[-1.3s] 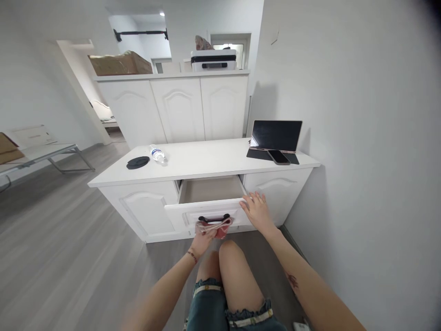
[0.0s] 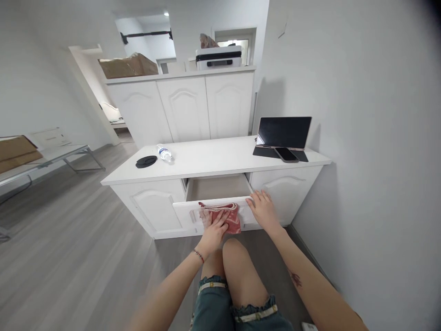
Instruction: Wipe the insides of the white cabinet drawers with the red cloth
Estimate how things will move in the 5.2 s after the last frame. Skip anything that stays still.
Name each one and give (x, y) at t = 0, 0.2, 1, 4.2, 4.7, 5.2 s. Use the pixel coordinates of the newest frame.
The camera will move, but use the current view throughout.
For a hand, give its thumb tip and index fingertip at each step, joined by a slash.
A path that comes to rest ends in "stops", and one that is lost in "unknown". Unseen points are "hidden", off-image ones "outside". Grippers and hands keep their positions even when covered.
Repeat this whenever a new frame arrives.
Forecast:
red patterned cloth: (221, 218) (232, 217) (189, 205) (226, 291) (213, 274) (206, 265)
white drawer with black handle: (216, 211) (217, 210) (218, 209) (217, 188) stops
white drawer with black handle: hidden hidden (222, 221) (222, 221) (222, 221) (218, 198)
left hand: (223, 231)/(229, 230) (235, 228)/(240, 227) (191, 218)/(194, 218) (224, 301)/(221, 280) unknown
right hand: (247, 200)/(249, 197) (247, 200)/(249, 196) (250, 200)/(249, 197) (244, 270)/(239, 257) (230, 226)/(228, 223) (221, 219)/(218, 212)

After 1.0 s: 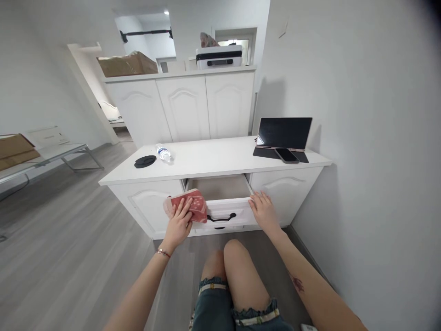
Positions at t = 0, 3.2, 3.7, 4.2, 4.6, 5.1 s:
red patterned cloth: (188, 206) (226, 294) (213, 276) (205, 266) (208, 271) (212, 271)
white drawer with black handle: (218, 211) (217, 188) stops
white drawer with black handle: (220, 226) (220, 226) (220, 226) (218, 199) (221, 210) (223, 226)
left hand: (190, 219)/(193, 219) (224, 305)/(221, 283) unknown
right hand: (250, 201)/(250, 198) (244, 273)/(239, 259) (230, 228)/(228, 224) (221, 220)/(218, 212) (221, 230)/(220, 229) (224, 247)/(223, 249)

